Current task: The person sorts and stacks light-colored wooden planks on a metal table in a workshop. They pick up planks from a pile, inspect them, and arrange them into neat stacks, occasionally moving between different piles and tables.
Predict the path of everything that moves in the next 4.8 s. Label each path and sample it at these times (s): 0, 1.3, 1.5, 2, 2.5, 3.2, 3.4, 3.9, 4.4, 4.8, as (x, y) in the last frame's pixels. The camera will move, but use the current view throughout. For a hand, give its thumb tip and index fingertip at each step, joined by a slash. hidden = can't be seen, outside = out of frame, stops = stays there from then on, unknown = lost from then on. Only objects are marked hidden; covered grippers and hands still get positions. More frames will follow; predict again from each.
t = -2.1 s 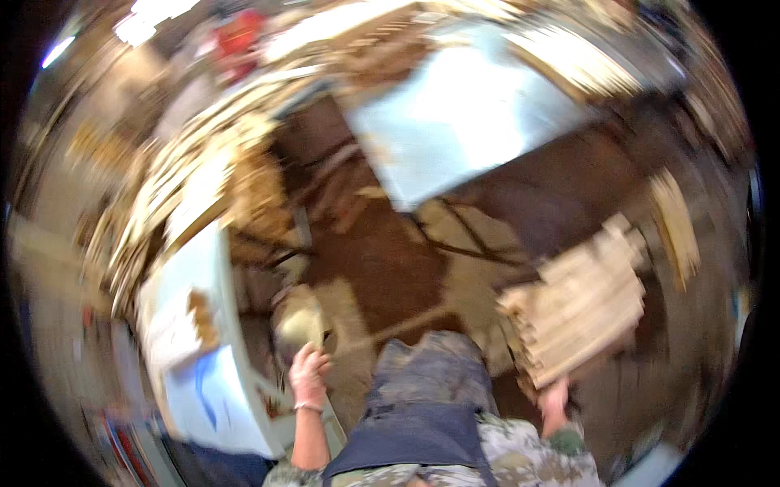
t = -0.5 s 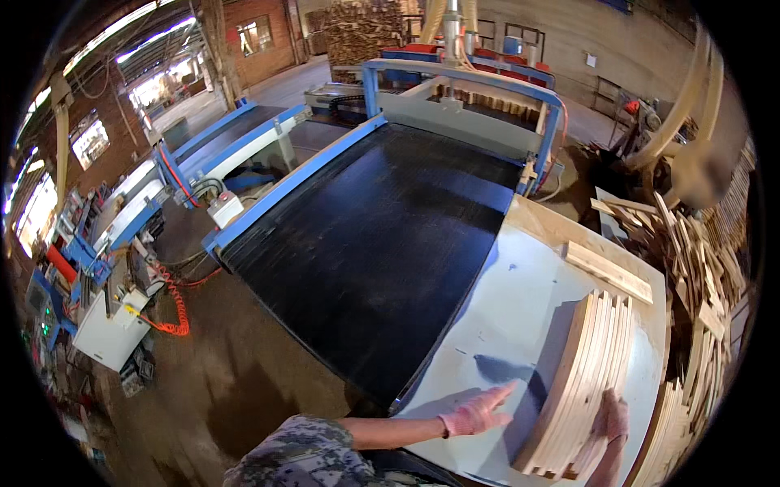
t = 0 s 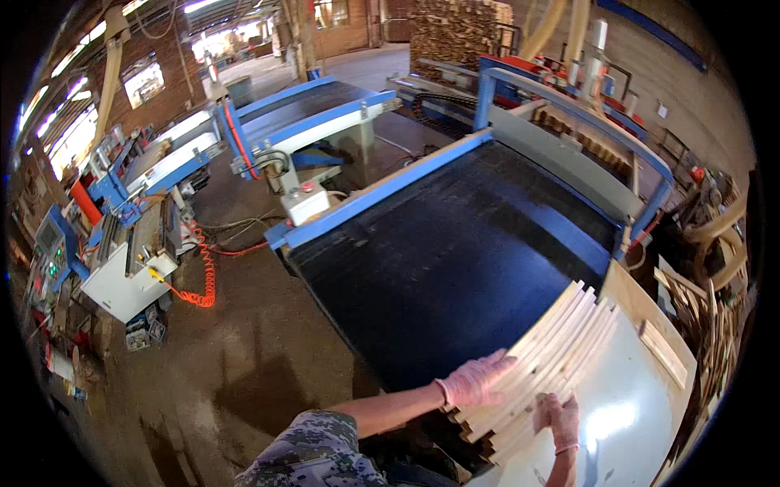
small bundle of pale planks: (536, 368) (420, 228) (463, 275) hidden hidden hidden hidden hidden hidden hidden
left hand: (501, 398)/(514, 354) (391, 266)/(386, 237) (474, 380)/(487, 360) outside unknown
right hand: (548, 397)/(553, 391) (368, 426)/(368, 411) (420, 486)/(427, 482) outside outside unknown

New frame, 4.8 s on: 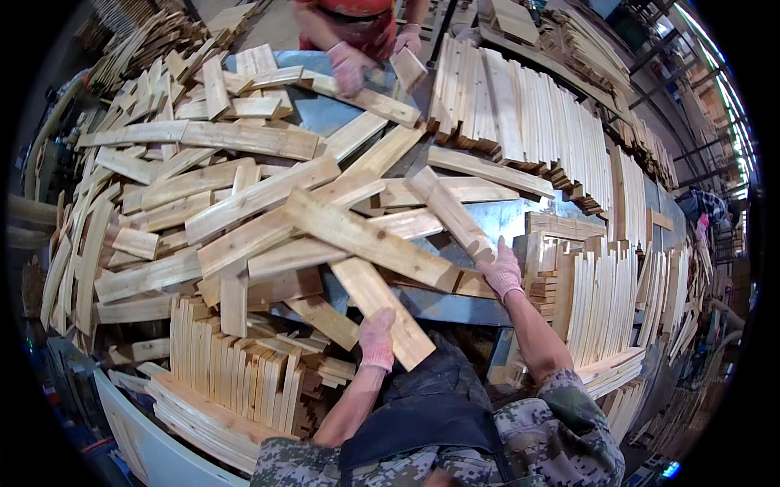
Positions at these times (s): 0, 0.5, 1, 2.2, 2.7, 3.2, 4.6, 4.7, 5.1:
short flat wooden plank: (381, 313) (345, 304) (316, 260) hidden (478, 209) stops
pinkish flat wooden plank: (455, 219) (422, 223) (418, 236) stops
long whitish wooden plank: (503, 103) (503, 103) (503, 103) (582, 201) (620, 367) (608, 363) hidden hidden hidden
wide bundle of knotty planks: (507, 107) (507, 107) (507, 107) (507, 107) (507, 107) (507, 107) (489, 98) (488, 97) (501, 103)
left hand: (391, 313)/(389, 309) (351, 304)/(354, 305) (351, 293)/(348, 308) (554, 287)/(557, 245) (575, 384)/(574, 366) (485, 320)/(482, 307) (433, 148)/(414, 148) (433, 147)/(415, 149) (444, 146)/(423, 148)
right hand: (482, 266)/(505, 239) (456, 278)/(466, 241) (485, 173)/(508, 163) (564, 330)/(582, 316) (583, 384)/(589, 397) (590, 372)/(614, 373) (489, 168)/(494, 177) (490, 169)/(493, 175) (509, 170)/(510, 178)

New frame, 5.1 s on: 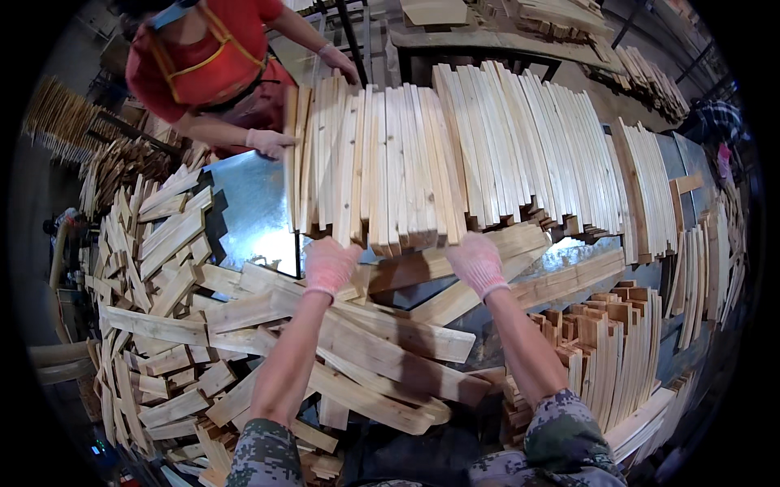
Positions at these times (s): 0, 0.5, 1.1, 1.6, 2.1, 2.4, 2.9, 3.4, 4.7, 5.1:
wide bundle of knotty planks: (405, 168) (398, 295) (403, 299) (402, 382) (328, 458) outside outside outside hidden hidden
left hand: (355, 254)/(336, 260) (361, 395)/(346, 375) (377, 318)/(352, 295) (361, 431)/(337, 394) outside/(294, 469) outside outside outside outside outside
right hand: (451, 251)/(460, 254) (438, 409)/(446, 398) (449, 294)/(445, 294) (462, 398)/(458, 380) (381, 480)/(385, 453) outside outside outside outside outside

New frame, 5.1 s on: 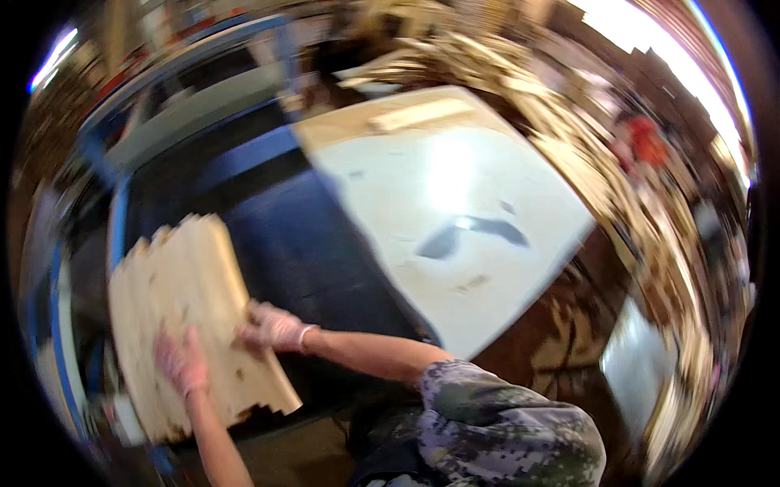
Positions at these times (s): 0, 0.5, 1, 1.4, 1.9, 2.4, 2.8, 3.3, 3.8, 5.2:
wide bundle of curved planks: hidden (650, 422) (650, 422) (650, 422) (650, 422) (650, 422) (650, 422) (645, 426) (624, 414) (656, 355)
left hand: (190, 328)/(163, 329) (341, 331)/(350, 316) (507, 372)/(500, 369) (504, 370)/(497, 372) (602, 338)/(602, 335) (614, 379)/(614, 377) (626, 407)/(619, 404) (639, 416)/(633, 408) (638, 400)/(637, 393) (667, 366)/(661, 345)
right hand: (243, 337)/(254, 324) (460, 397)/(455, 405) (537, 414)/(529, 419) (566, 412)/(563, 411) (606, 414)/(605, 417) (607, 447)/(600, 454) (633, 459)/(633, 468) (635, 461)/(632, 470) (636, 446)/(632, 449) (674, 372)/(664, 372)

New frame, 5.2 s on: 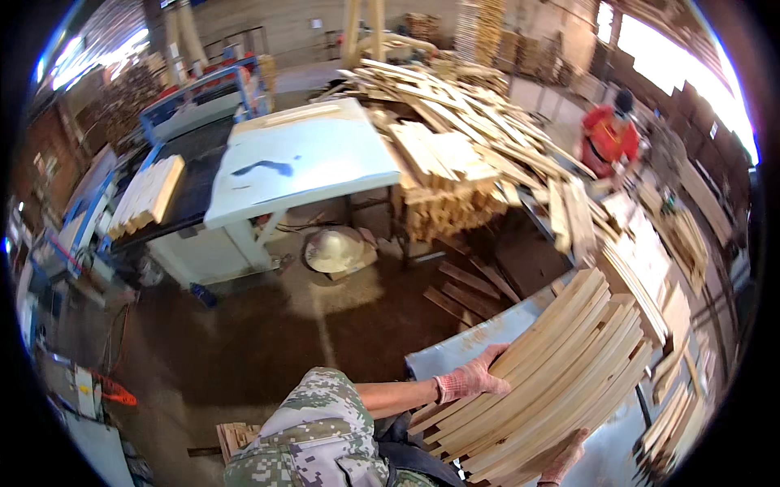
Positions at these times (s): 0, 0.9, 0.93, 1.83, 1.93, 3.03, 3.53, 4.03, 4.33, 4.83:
wide bundle of curved planks: (542, 384) (308, 208) (305, 207) (211, 186) (205, 187) (198, 189) (199, 191) (208, 159) (206, 131) (206, 131)
thin bunch of curved planks: hidden hidden hidden (218, 162) (211, 164) (240, 166) stops
left hand: (509, 390)/(513, 348) (265, 216)/(257, 212) (262, 211)/(256, 208) (192, 183)/(179, 180) (187, 186)/(175, 182) (141, 206)/(127, 205) (109, 223)/(98, 223) (118, 224)/(125, 226) (145, 243)/(154, 248) (177, 258)/(184, 262)
right hand: (588, 431)/(573, 427) (351, 188)/(359, 203) (346, 186)/(355, 199) (224, 165)/(232, 165) (216, 167)/(225, 166) (247, 165)/(258, 160) (214, 174)/(220, 181) (212, 166)/(228, 170) (204, 186)/(212, 188) (226, 299)/(229, 300)

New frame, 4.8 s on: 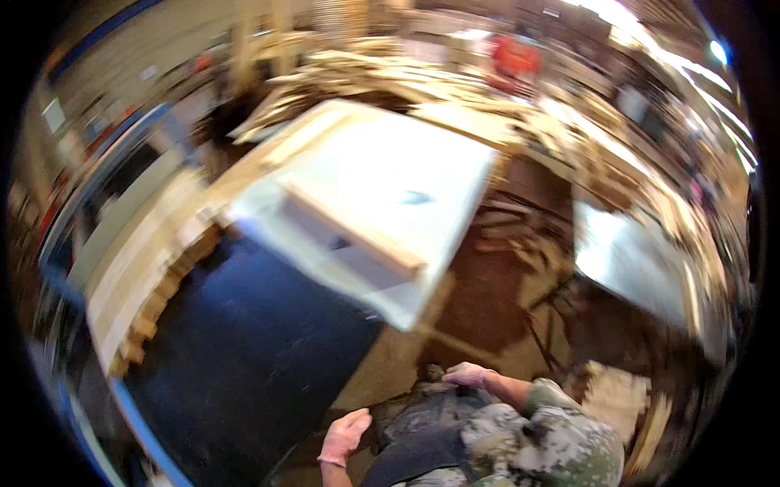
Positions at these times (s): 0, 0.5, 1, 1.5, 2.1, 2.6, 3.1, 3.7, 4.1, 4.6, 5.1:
narrow bundle of curved planks: hidden (688, 304) (688, 304) (688, 304) (688, 304) (688, 304) (688, 304) (686, 299) (677, 292) (639, 266) (618, 261)
left hand: (367, 419)/(366, 414) (457, 346)/(450, 343) (554, 310)/(542, 310) (596, 271)/(585, 274) (635, 289)/(626, 291) (662, 317)/(653, 319) (673, 314)/(664, 317) (681, 316)/(670, 313) (677, 312)/(665, 308) (636, 284)/(625, 277) (625, 279)/(615, 264)
right hand: (446, 385)/(441, 384) (498, 376)/(497, 379) (545, 334)/(546, 338) (586, 328)/(584, 332) (609, 352)/(605, 355) (631, 363)/(629, 365) (666, 352)/(666, 355) (686, 310)/(684, 312) (674, 305)/(673, 301) (646, 276)/(638, 277) (641, 282)/(632, 286)

